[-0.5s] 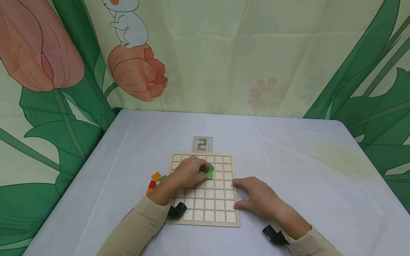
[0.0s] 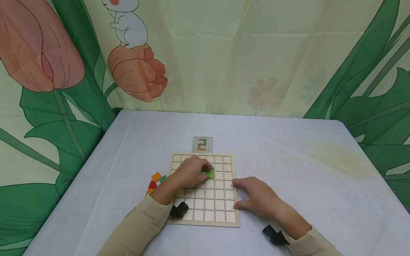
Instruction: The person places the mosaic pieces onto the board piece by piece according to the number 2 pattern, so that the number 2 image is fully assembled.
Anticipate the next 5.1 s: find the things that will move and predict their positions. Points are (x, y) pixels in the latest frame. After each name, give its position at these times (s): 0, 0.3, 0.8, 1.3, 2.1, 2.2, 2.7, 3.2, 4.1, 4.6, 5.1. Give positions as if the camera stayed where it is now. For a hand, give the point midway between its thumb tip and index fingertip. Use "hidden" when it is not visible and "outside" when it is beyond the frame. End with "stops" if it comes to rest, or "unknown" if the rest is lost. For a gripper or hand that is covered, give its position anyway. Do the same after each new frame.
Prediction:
left hand: (213, 174) (213, 174) (208, 171) (193, 167) (172, 170) (170, 172) (167, 177) (167, 177) (166, 178) (166, 174) (166, 172)

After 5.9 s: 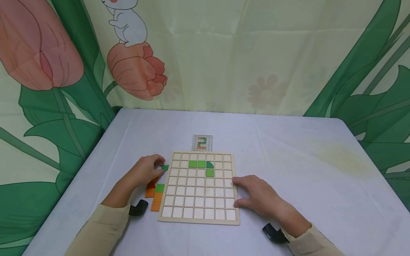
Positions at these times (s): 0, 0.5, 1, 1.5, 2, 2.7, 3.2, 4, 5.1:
dark green quarter-circle tile: (165, 168) (165, 166) (180, 171) (191, 175) (200, 178) (207, 181) (208, 181) stops
left hand: (167, 168) (166, 166) (182, 171) (193, 176) (202, 178) (209, 182) stops

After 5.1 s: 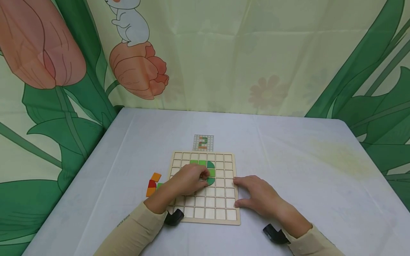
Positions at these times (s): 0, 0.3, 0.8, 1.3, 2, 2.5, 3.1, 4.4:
light green square tile: (160, 186) (160, 186) (160, 186) (160, 186) (160, 186) (160, 186) (161, 187) (164, 178)
left hand: (212, 182) (211, 182) (210, 180) (194, 171) (171, 168) (165, 173) (165, 179) (166, 178)

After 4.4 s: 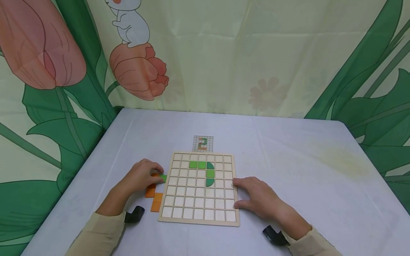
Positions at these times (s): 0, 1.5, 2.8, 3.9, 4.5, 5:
light green square tile: (163, 178) (164, 171) (193, 182) (200, 183) stops
left hand: (166, 178) (166, 171) (197, 183) (203, 185) stops

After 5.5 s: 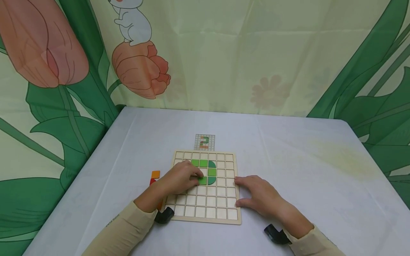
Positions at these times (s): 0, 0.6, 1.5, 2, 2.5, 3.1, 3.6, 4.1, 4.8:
left hand: (204, 181) (197, 174) (169, 170) (160, 174) (158, 179) (157, 181) (156, 180) (154, 183) (154, 183)

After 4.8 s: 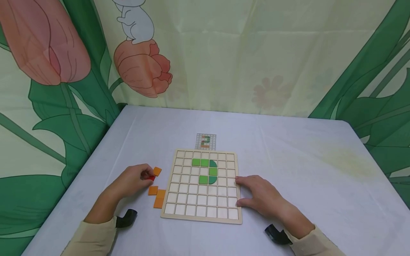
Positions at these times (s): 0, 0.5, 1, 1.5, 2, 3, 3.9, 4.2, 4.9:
red quarter-circle tile: (151, 178) (151, 177) (161, 176) (178, 176) (186, 177) (192, 178) stops
left hand: (155, 182) (156, 181) (165, 180) (183, 179) (191, 181) (198, 180) (200, 181) (199, 182) (196, 180)

